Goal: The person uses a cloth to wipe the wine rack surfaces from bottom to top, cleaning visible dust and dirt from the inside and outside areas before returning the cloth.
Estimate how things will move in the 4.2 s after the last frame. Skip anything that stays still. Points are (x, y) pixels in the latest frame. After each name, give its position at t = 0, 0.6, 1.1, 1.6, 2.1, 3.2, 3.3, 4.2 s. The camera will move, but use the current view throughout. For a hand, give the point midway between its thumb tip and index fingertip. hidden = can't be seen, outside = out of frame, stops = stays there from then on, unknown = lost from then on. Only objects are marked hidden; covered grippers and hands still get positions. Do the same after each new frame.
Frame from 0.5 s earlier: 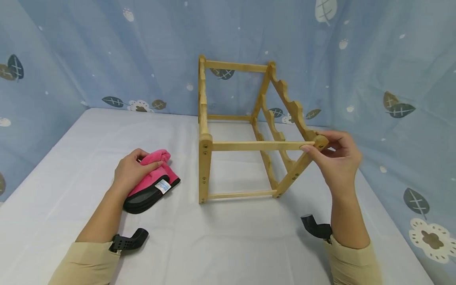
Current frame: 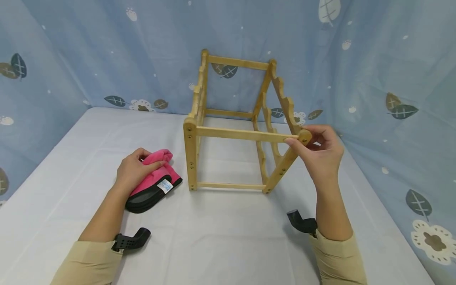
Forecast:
pink cloth with black trim: (154, 181) (152, 170) (156, 162) (171, 162) (172, 181) (170, 208) (171, 209) (202, 210)
left hand: (154, 160) (150, 148) (151, 141) (172, 141) (178, 164) (183, 194) (182, 194) (213, 195)

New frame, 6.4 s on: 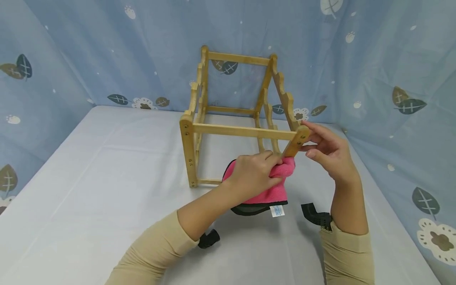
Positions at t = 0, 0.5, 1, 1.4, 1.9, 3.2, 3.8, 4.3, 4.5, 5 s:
pink cloth with black trim: (261, 187) (252, 200) (248, 204) (248, 205) (258, 186) (233, 171) (206, 173) (189, 174) (203, 182) (234, 209)
left hand: (282, 171) (271, 186) (265, 195) (267, 192) (273, 168) (245, 147) (206, 145) (188, 148) (207, 159) (250, 190)

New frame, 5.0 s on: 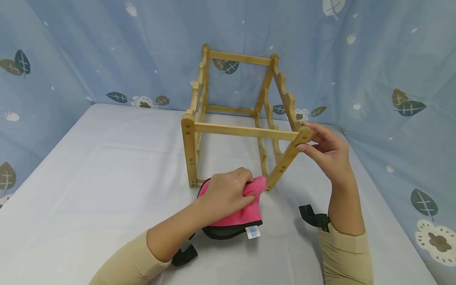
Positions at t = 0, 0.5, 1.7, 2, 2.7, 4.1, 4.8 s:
wooden wine rack: (240, 120) (240, 120) (240, 120) (240, 120) (240, 119) (285, 139) (278, 139)
pink cloth with black trim: (235, 209) (237, 207) (204, 212) (189, 214) (144, 211) (132, 205) (137, 201)
left hand: (251, 190) (256, 194) (218, 193) (203, 193) (153, 188) (136, 179) (144, 177)
right hand: (301, 136) (301, 136) (301, 136) (301, 136) (296, 132) (346, 166) (330, 170)

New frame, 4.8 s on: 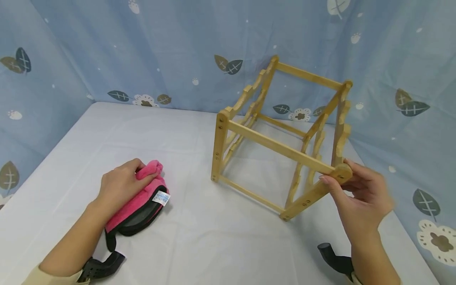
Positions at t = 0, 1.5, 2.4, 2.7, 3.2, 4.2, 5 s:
pink cloth with black trim: (140, 201) (279, 145) (281, 149) (279, 154) (274, 169) (261, 192) (263, 188)
left hand: (147, 177) (287, 126) (298, 140) (298, 149) (289, 169) (277, 201) (285, 195)
right hand: (337, 170) (330, 174) stops

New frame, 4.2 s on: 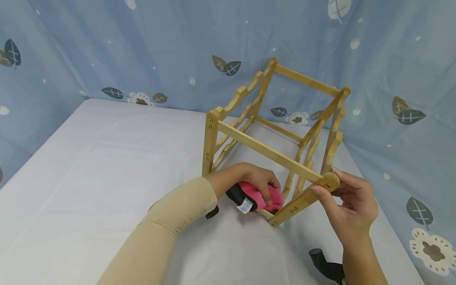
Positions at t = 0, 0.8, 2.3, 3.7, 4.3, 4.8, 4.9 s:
pink cloth with black trim: (256, 196) (259, 192) (270, 184) (289, 148) (296, 143) (294, 138) (293, 136)
left hand: (273, 205) (281, 200) (292, 178) (307, 137) (311, 128) (307, 120) (306, 117)
right hand: (326, 181) (326, 182) (325, 183) (326, 180) (328, 188) (327, 192) (327, 192)

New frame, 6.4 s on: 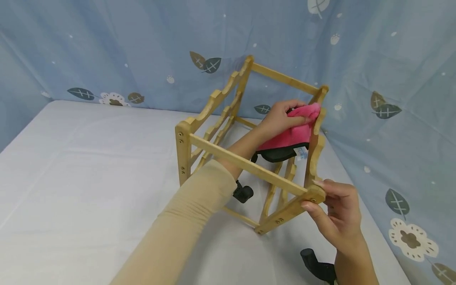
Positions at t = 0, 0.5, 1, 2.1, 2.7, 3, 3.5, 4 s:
pink cloth with black trim: (288, 133) (285, 148) (279, 165) (280, 139) (290, 119) (289, 115) (264, 104) (257, 101)
left hand: (312, 113) (307, 129) (301, 151) (298, 118) (312, 97) (306, 91) (268, 76) (251, 74)

